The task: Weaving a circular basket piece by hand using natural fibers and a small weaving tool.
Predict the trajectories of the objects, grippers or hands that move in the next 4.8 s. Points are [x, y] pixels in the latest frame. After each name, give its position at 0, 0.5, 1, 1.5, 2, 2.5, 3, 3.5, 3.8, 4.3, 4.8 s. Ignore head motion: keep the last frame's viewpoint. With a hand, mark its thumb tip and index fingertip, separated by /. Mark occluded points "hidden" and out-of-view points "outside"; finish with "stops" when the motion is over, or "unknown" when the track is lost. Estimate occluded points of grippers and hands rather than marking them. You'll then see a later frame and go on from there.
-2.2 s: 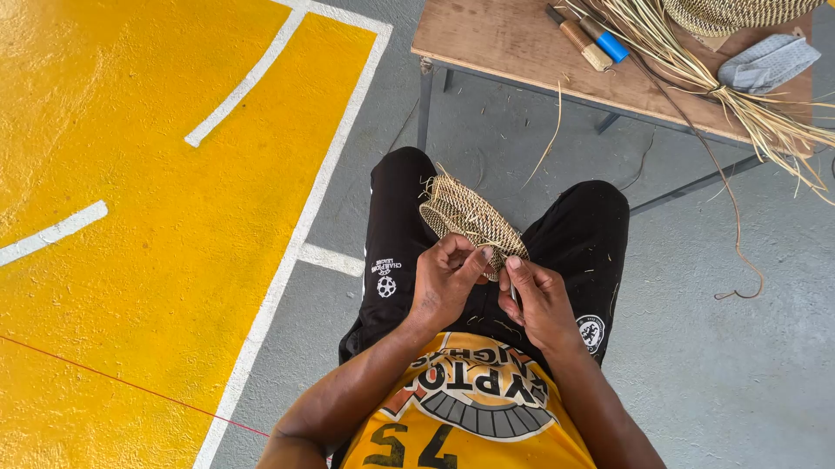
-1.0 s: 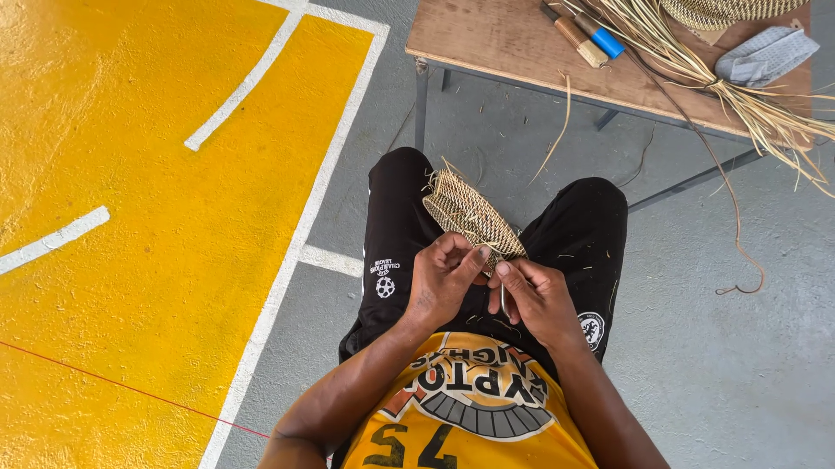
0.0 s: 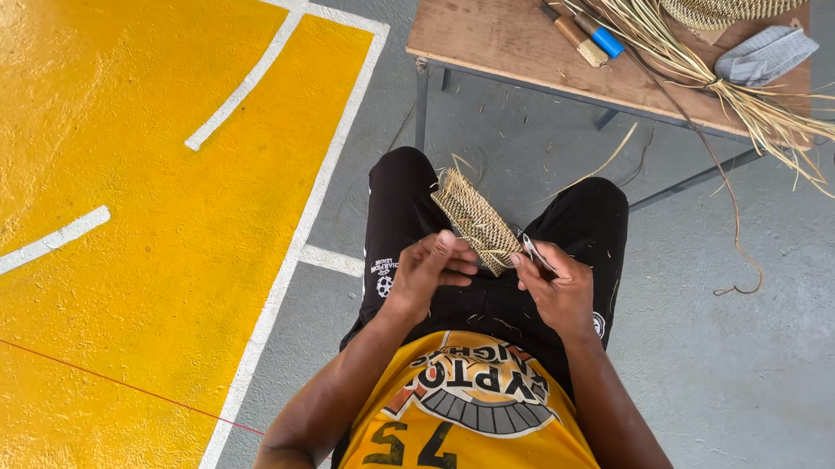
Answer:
small metal clipper: [538, 255] [501, 289] [489, 292] [499, 288] [496, 291] [502, 288] [491, 292] [493, 294] [500, 289] [494, 286] [501, 282]
left hand: [448, 236]/[464, 253] [450, 222]/[449, 233] [466, 229]/[465, 237] [470, 227]/[467, 240] [467, 225]/[465, 237] [458, 222]/[470, 241] [464, 227]/[473, 248] [473, 234]/[474, 258] [474, 235]/[477, 257] [478, 238]/[476, 259] [480, 241]/[474, 264]
right hand: [514, 260]/[517, 247] [504, 280]/[492, 287] [491, 274]/[479, 289] [499, 268]/[490, 291] [501, 274]/[486, 291] [505, 270]/[498, 295] [494, 276]/[480, 286] [491, 276]/[481, 294] [500, 268]/[492, 292] [501, 268]/[483, 284] [507, 264]/[494, 288]

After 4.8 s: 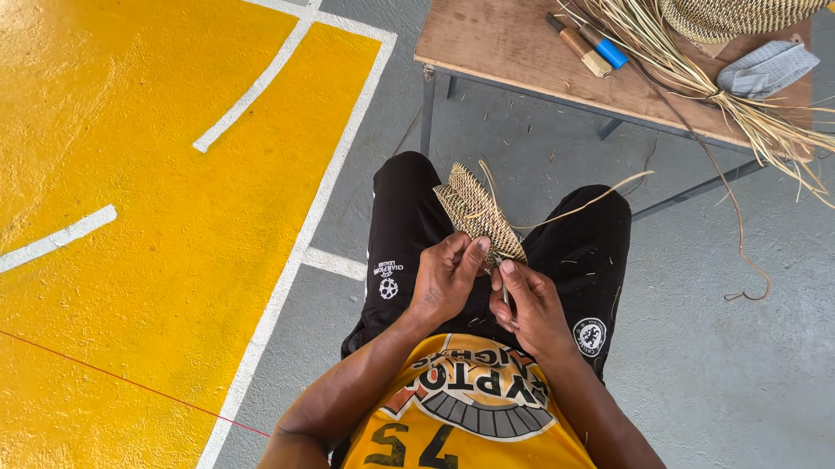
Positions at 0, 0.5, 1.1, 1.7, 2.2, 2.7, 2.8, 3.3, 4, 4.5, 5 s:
small round woven basket: [479, 215] [479, 216] [476, 221] [487, 237] [475, 263] [467, 277] [467, 278] [466, 277] [461, 281] [459, 283] [457, 271]
small metal clipper: [504, 284] [500, 286] [507, 286] [550, 253] [572, 238] [535, 256] [534, 253] [525, 267] [525, 249] [522, 248] [548, 250]
left hand: [484, 243]/[477, 266] [483, 242]/[476, 268] [480, 240]/[474, 265] [456, 233]/[458, 230] [491, 229]/[491, 203] [499, 236]/[489, 218] [498, 239]/[486, 219] [498, 230]/[484, 222] [497, 244]/[492, 231] [494, 248]/[491, 237] [492, 256]/[502, 226]
right hand: [510, 266]/[497, 290] [506, 268]/[490, 285] [514, 267]/[500, 289] [526, 258]/[524, 253] [579, 226]/[559, 231] [518, 260]/[517, 265] [517, 257]/[519, 265] [515, 244]/[515, 262] [504, 255]/[502, 259] [506, 258]/[515, 268] [538, 244]/[535, 246]

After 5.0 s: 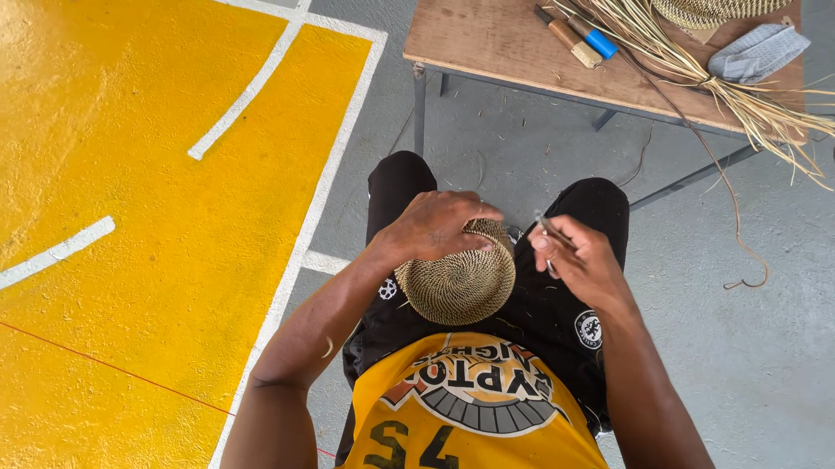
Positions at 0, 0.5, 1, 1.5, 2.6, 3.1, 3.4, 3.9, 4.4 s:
small round woven basket: [457, 268] [465, 251] [479, 213] [465, 206] [493, 198] [485, 204] [469, 194] [521, 226] [531, 223]
small metal clipper: [545, 242] [535, 244] [544, 239] [540, 245] [496, 277] [505, 276] [499, 277] [559, 250] [605, 239]
left hand: [490, 252]/[499, 221] [477, 247]/[498, 186] [425, 224]/[414, 212] [448, 201]/[453, 217] [470, 207]/[483, 218] [461, 205]/[474, 231] [467, 211]/[471, 231] [512, 244]/[501, 226] [518, 253]/[514, 244]
right hand: [535, 237]/[533, 240] [515, 246]/[508, 244] [532, 223]/[527, 230] [531, 243]/[526, 238] [505, 263]/[487, 272] [513, 257]/[501, 282] [504, 267]/[491, 283] [563, 236]/[550, 250] [584, 237]/[581, 232]

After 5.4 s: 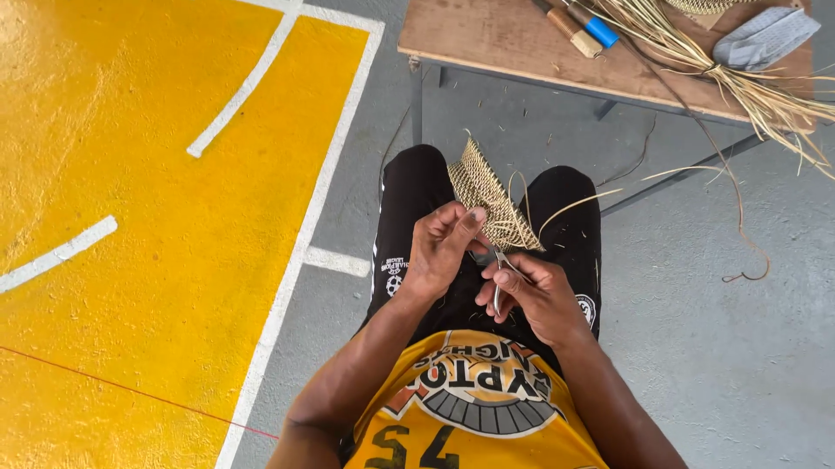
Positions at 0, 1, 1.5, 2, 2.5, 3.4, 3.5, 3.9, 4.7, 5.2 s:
small metal clipper: [498, 279] [507, 271] [504, 280] [515, 284] [504, 277] [503, 284] [503, 283] [507, 283] [501, 284] [509, 282]
left hand: [476, 213]/[477, 235] [478, 219]/[479, 241] [475, 220]/[477, 240] [481, 223]/[480, 242] [486, 231]/[482, 251] [488, 236]/[487, 258] [488, 235]/[486, 258] [488, 237]/[490, 260] [487, 231]/[485, 257] [491, 237]/[490, 260]
right hand: [500, 271]/[488, 276] [513, 258]/[500, 281] [508, 268]/[494, 281] [520, 258]/[509, 284] [514, 262]/[494, 277] [512, 267]/[494, 285] [512, 266]/[494, 282] [515, 262]/[496, 282] [510, 261]/[491, 277] [517, 260]/[503, 285]

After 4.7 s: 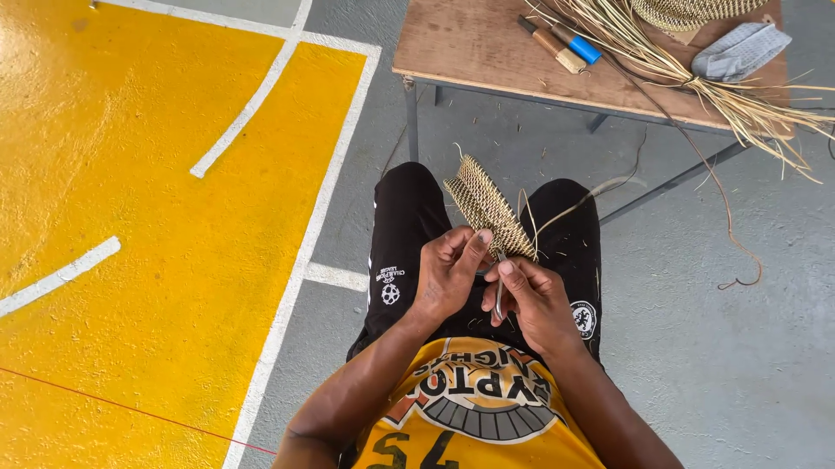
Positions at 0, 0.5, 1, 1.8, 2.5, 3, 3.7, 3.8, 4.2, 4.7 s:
small metal clipper: [500, 288] [508, 286] [530, 271] [501, 289] [508, 288] [508, 289] [509, 287] [511, 287] [502, 290] [502, 286]
left hand: [485, 235]/[484, 261] [490, 241]/[489, 264] [492, 245]/[482, 267] [487, 247]/[490, 265] [492, 254]/[483, 274] [491, 255]/[486, 277] [489, 255]/[482, 279] [488, 254]/[481, 279] [490, 257]/[489, 276] [493, 257]/[490, 270]
right hand: [508, 265]/[490, 281] [515, 264]/[501, 289] [510, 272]/[516, 261] [506, 270]/[492, 279] [510, 263]/[496, 282] [509, 264]/[499, 288] [512, 267]/[502, 292] [514, 267]/[504, 292] [505, 266]/[490, 284] [504, 267]/[492, 281]

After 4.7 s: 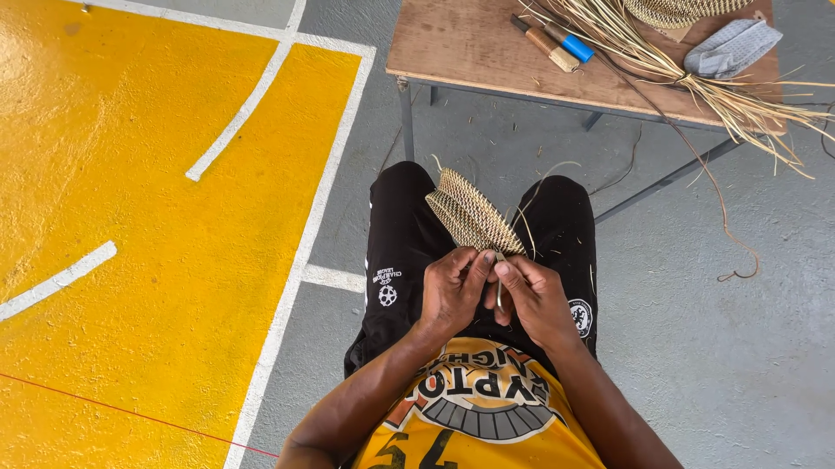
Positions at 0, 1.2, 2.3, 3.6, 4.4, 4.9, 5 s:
small round woven basket: [475, 219] [465, 223] [453, 210] [505, 205] [468, 187] [453, 176] [457, 177]
small metal clipper: [500, 284] [504, 287] [515, 266] [568, 257] [558, 235] [549, 234] [544, 233]
left hand: [490, 256]/[488, 268] [490, 264]/[484, 268] [478, 254]/[466, 260] [439, 209]/[453, 203] [412, 189]/[428, 190] [387, 186]/[409, 176] [387, 188]/[410, 178]
right hand: [502, 264]/[490, 279] [505, 261]/[493, 285] [517, 281]/[518, 292] [570, 222]/[569, 227] [560, 224]/[547, 229] [534, 236]/[528, 235] [527, 237]/[520, 235]

